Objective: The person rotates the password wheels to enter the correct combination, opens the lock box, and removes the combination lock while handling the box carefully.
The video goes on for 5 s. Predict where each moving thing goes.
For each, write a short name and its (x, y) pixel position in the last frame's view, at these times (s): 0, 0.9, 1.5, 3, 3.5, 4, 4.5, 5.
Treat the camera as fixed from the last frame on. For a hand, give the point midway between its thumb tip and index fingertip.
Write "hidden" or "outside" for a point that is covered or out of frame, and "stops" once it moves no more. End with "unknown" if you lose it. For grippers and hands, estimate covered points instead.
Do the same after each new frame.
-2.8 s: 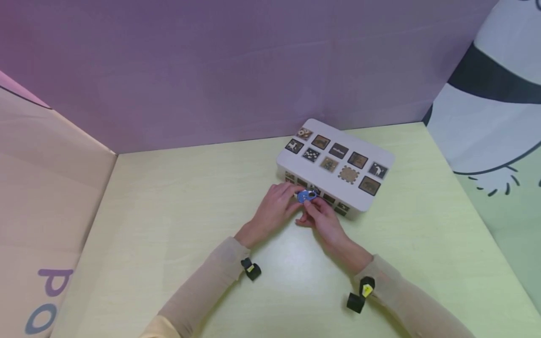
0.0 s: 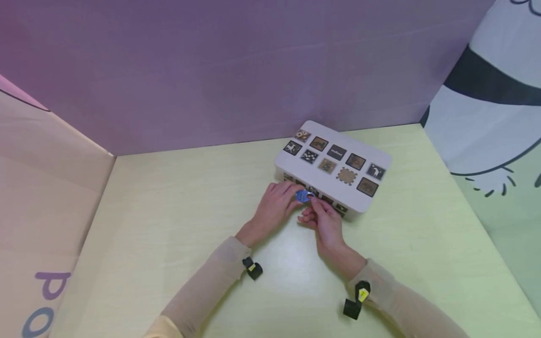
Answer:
small blue combination padlock: (303, 196) (303, 197) (304, 198) (296, 200) (289, 202) (283, 205) (275, 208) (272, 212)
left hand: (305, 194) (306, 196) (306, 197) (298, 199) (291, 202) (284, 206) (275, 209) (271, 213)
right hand: (311, 199) (311, 200) (312, 200) (304, 204) (298, 205) (293, 207) (285, 208) (280, 209)

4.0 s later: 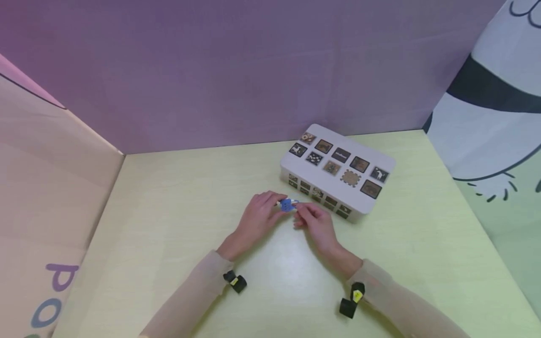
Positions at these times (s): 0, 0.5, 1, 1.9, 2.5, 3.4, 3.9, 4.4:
small blue combination padlock: (287, 205) (280, 207) (276, 212) (272, 215) stops
left hand: (289, 206) (280, 209) (275, 212) (271, 218) stops
right hand: (297, 207) (290, 208) (285, 209) (277, 206) (273, 207) stops

